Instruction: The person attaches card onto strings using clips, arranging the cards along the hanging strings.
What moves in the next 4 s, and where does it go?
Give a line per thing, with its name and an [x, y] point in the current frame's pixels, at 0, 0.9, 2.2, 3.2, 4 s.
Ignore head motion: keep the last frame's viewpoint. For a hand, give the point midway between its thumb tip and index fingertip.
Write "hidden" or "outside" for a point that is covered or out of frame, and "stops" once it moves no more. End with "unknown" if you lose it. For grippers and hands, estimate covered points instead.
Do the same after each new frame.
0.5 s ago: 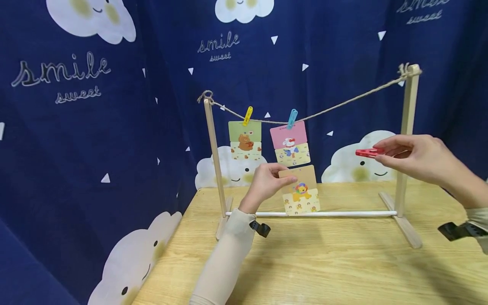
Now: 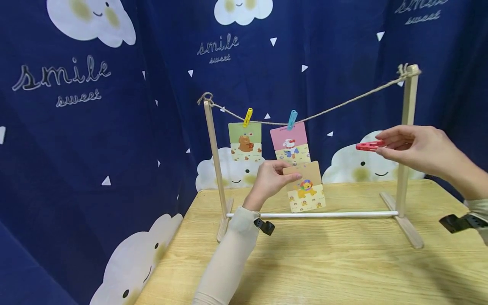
orange lion picture card: [304, 186] [310, 182] [323, 172] [329, 162] [333, 154]
red plastic clip: [369, 146] [367, 133] [359, 119] [353, 103] [345, 95]
left hand: [301, 174] [306, 170] [311, 165] [317, 153] [320, 146]
right hand: [377, 146] [376, 133] [370, 115] [359, 93] [350, 86]

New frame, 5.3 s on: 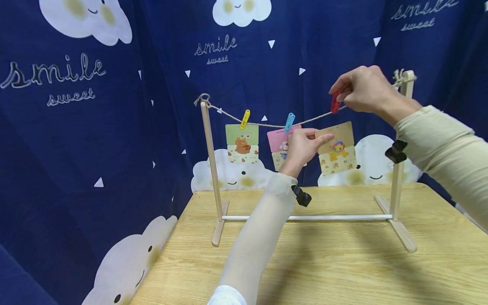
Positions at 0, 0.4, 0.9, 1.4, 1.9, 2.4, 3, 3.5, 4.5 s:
red plastic clip: [335, 103] [334, 105] [334, 109] [335, 109] [336, 112] stops
left hand: [326, 141] [326, 141] [325, 141] [327, 138] [329, 134] [328, 134] [326, 137] [326, 141] [296, 159]
right hand: [343, 95] [341, 98] [340, 102] [337, 101] [336, 104] stops

